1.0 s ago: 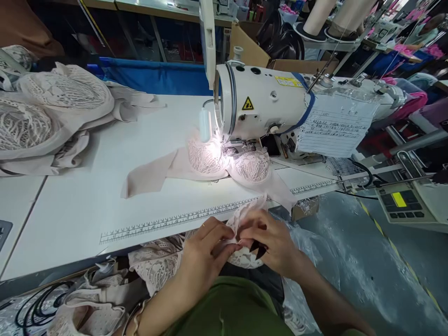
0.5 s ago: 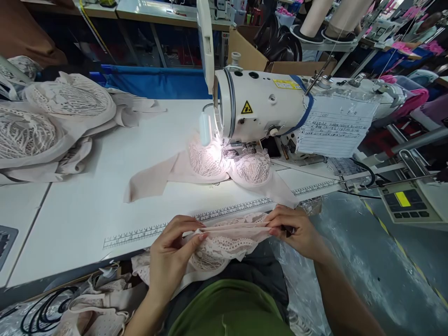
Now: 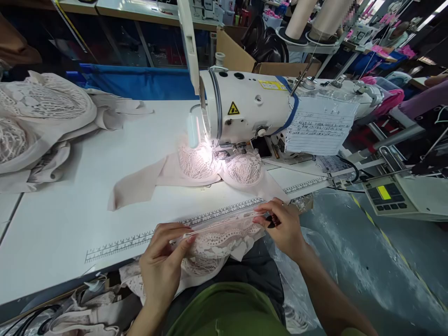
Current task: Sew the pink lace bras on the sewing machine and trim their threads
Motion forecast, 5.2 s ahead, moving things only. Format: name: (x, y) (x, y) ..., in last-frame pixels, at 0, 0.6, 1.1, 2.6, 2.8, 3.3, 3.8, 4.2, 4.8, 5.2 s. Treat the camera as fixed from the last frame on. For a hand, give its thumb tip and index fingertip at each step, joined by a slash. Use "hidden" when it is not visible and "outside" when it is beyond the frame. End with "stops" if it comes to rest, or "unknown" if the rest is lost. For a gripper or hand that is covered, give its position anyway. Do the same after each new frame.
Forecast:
pink lace bra: (210, 247) (224, 256) (229, 254) (232, 250) (231, 249) (231, 251) (230, 253) (230, 253) (227, 254) (203, 256)
orange and black thread snips: (272, 219) (251, 237) (260, 234) (250, 222) (247, 223) (255, 227) (245, 227) (251, 224) (294, 227) (291, 215)
left hand: (190, 234)/(190, 236) (228, 259)/(228, 248) (230, 241)/(227, 256) (243, 230)/(241, 237) (242, 232)/(240, 237) (242, 233)/(243, 235) (242, 230)/(243, 236) (241, 231)/(241, 237) (211, 249)/(210, 254) (191, 241)/(187, 246)
right hand: (253, 214)/(255, 216) (239, 245)/(243, 249) (242, 240)/(247, 235) (253, 215)/(245, 229) (247, 223)/(246, 225) (242, 225)/(246, 229) (243, 222)/(237, 227) (243, 220)/(242, 221) (275, 223)/(273, 231) (274, 213)/(273, 219)

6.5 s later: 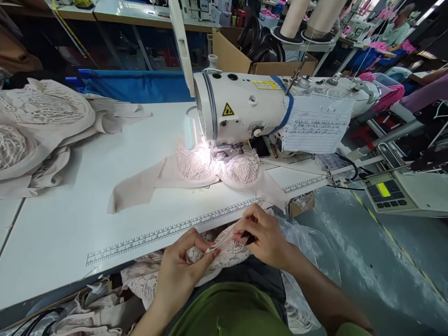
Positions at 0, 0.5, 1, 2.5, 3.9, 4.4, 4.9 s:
pink lace bra: (218, 254) (194, 280) (188, 266) (204, 235) stops
pink lace bra: (218, 170) (218, 170) (218, 170) (213, 167) (213, 167) (210, 166) (205, 166)
orange and black thread snips: (247, 237) (257, 253) (234, 224) (233, 172) (229, 174) (229, 173) (233, 176)
right hand: (241, 228)/(236, 231) (245, 250)/(244, 264) (228, 224)/(229, 226) (236, 168)/(220, 165) (233, 169)/(219, 167) (230, 169)/(217, 166) (227, 169)/(220, 173)

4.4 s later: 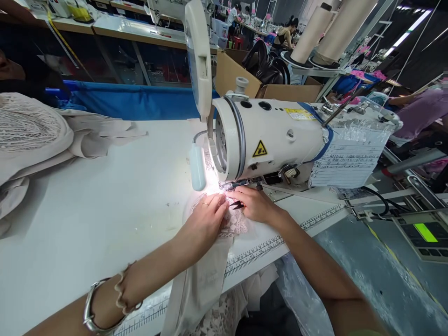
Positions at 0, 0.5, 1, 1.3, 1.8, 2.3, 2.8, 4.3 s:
pink lace bra: (217, 199) (212, 200) (206, 195) (205, 193) (200, 191) (196, 189) (190, 190) (185, 184)
orange and black thread snips: (238, 205) (245, 211) (244, 214) (245, 215) (244, 215) (247, 216) (248, 214) (245, 211)
left hand: (223, 212)/(232, 206) (219, 205)/(227, 204) (214, 205)/(216, 213) (212, 204)/(222, 205) (207, 204)/(217, 210) (214, 212)/(210, 219) (224, 213)/(223, 220) (208, 205)/(224, 200)
right hand: (239, 200)/(225, 197) (237, 202)/(229, 206) (235, 203)/(228, 208) (235, 202)/(228, 208) (236, 203)/(229, 209) (237, 205)/(240, 218) (236, 203)/(233, 212) (244, 199)/(234, 208)

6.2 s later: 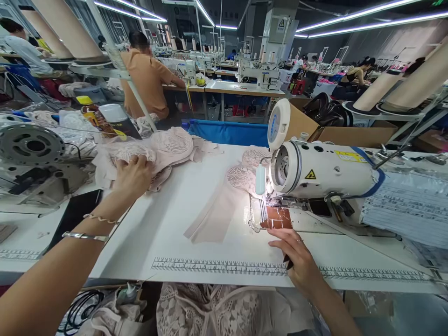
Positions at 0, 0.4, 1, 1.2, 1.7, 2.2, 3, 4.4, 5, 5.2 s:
pink lace bra: (148, 154) (218, 242) (249, 247) (256, 250) (262, 252) (259, 255) (280, 240) stops
orange and black thread snips: (288, 260) (279, 258) (266, 254) (265, 252) (265, 249) (269, 265) (278, 212) (283, 218) (273, 221) (272, 223)
left hand: (152, 162)/(150, 169) (191, 228)/(201, 209) (243, 262)/(239, 282) (239, 254)/(228, 277) (245, 257)/(247, 275) (205, 190)/(197, 183) (264, 213)/(268, 217) (270, 227)/(270, 214) (270, 226)/(271, 218) (269, 227)/(272, 219)
right hand: (291, 252)/(269, 246) (260, 263)/(259, 294) (253, 248)/(256, 257) (254, 241)/(258, 259) (258, 247)/(262, 257) (272, 267)/(267, 269) (273, 211)/(275, 215) (274, 214)/(277, 218) (276, 215)/(271, 215) (275, 216)/(268, 213)

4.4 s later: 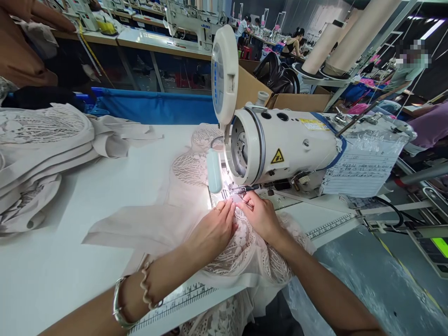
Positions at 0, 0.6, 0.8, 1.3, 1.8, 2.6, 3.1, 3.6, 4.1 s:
orange and black thread snips: (249, 205) (240, 211) (239, 214) (239, 212) (243, 207) (237, 213) (247, 205) (253, 200) (248, 204)
left hand: (237, 222)/(236, 205) (237, 221)/(237, 209) (237, 221)/(238, 209) (236, 221)/(236, 201) (237, 220)/(234, 204) (236, 221)/(230, 222) (235, 221)/(235, 208) stops
right hand: (240, 203)/(243, 207) (241, 203)/(236, 204) (241, 206)/(234, 203) (244, 208)/(232, 198) (242, 204)/(244, 207) (240, 204)/(235, 205) (243, 203)/(242, 206) stops

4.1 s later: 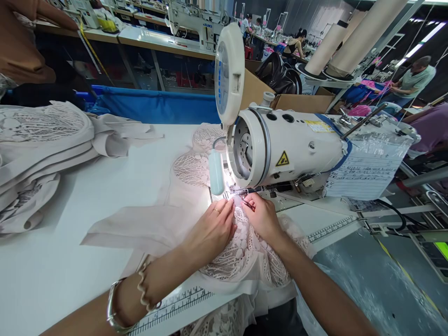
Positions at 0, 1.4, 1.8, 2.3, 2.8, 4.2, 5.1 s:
pink lace bra: (255, 245) (253, 246) (252, 246) (241, 305) outside outside outside
orange and black thread snips: (249, 205) (248, 208) (255, 203) (295, 239) (329, 293) (324, 240) (324, 240)
left hand: (236, 222)/(235, 207) (235, 220)/(237, 211) (229, 215)/(222, 208) (247, 224)/(236, 231) (270, 269)/(253, 267) (332, 267)/(317, 264) outside
right hand: (244, 203)/(244, 207) (244, 205)/(240, 198) (244, 206)/(248, 208) (262, 225)/(255, 232) (277, 261)/(261, 269) unknown

